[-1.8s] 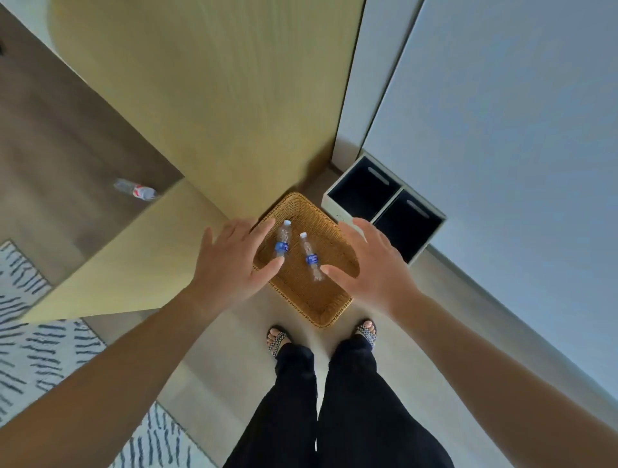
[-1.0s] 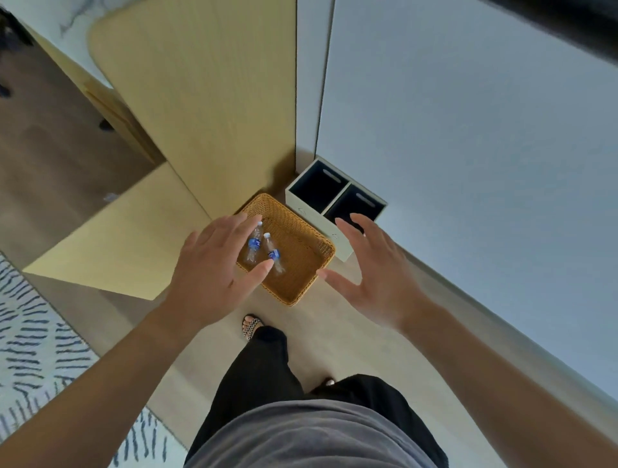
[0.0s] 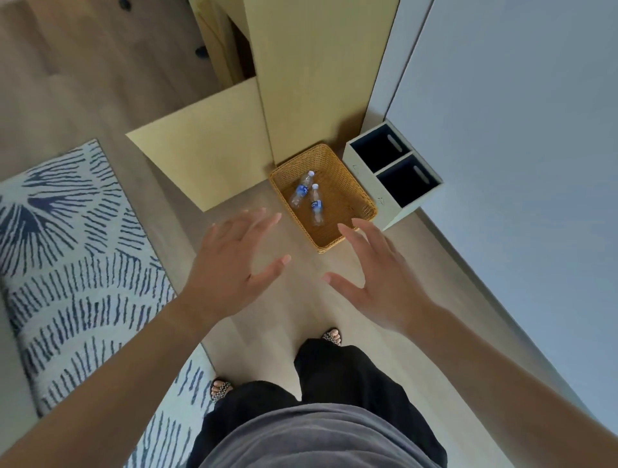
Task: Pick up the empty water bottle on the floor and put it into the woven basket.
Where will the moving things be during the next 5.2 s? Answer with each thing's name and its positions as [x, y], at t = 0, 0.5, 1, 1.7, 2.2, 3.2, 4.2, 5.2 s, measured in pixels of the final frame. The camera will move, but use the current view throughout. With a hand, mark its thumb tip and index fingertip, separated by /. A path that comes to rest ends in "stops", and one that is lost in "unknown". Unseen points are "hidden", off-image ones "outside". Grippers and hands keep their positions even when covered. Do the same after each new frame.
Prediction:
left hand: [287, 252]/[276, 214] [45, 353]/[59, 301] outside outside outside outside outside [178, 98]/[185, 98]
right hand: [324, 271]/[338, 220] [98, 375]/[138, 303] outside/[12, 313] outside outside outside outside [189, 109]/[201, 114]

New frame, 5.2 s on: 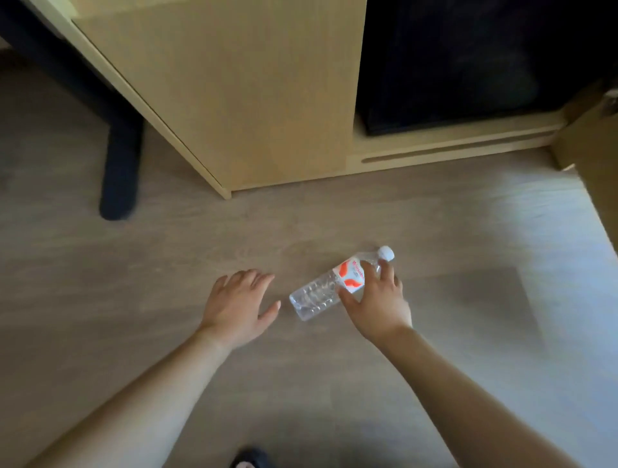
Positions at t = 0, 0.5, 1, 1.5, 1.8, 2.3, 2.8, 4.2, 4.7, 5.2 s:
clear water bottle with red and white label: [340, 283] [363, 333] [386, 328] [377, 304] [442, 342] hidden hidden hidden hidden hidden
left hand: [276, 304]/[267, 286] [283, 313]/[275, 293] [297, 310]/[290, 285] [289, 310]/[283, 283] [267, 322]/[262, 261] unknown
right hand: [341, 283]/[363, 258] [344, 317]/[350, 295] [365, 306]/[386, 277] [364, 282]/[379, 253] [409, 289]/[429, 213] unknown

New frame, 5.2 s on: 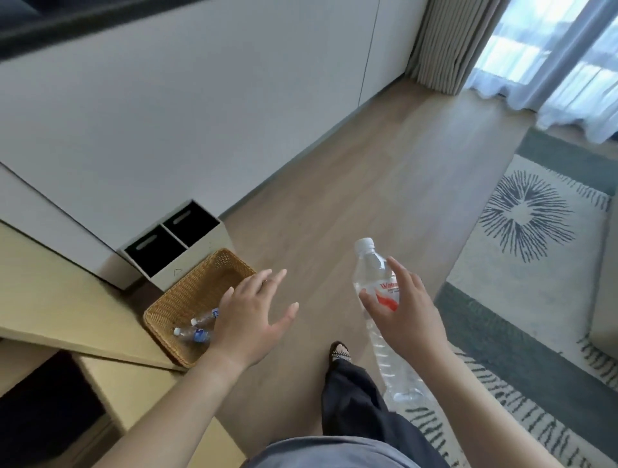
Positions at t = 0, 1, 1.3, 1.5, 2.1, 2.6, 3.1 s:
clear water bottle with red and white label: [386, 321] [292, 139] [250, 121] [217, 131] [195, 223] [221, 287] [216, 316]
left hand: [295, 303]/[283, 270] [225, 160]/[209, 165] [179, 154]/[164, 161] [158, 168]/[142, 180] [169, 258]/[160, 276] [212, 327]/[201, 338] [206, 339]/[195, 354]
right hand: [364, 285]/[388, 252] [269, 126]/[276, 109] [229, 113]/[231, 95] [198, 127]/[192, 111] [178, 229]/[166, 223] [211, 295]/[199, 290] [207, 319]/[197, 311]

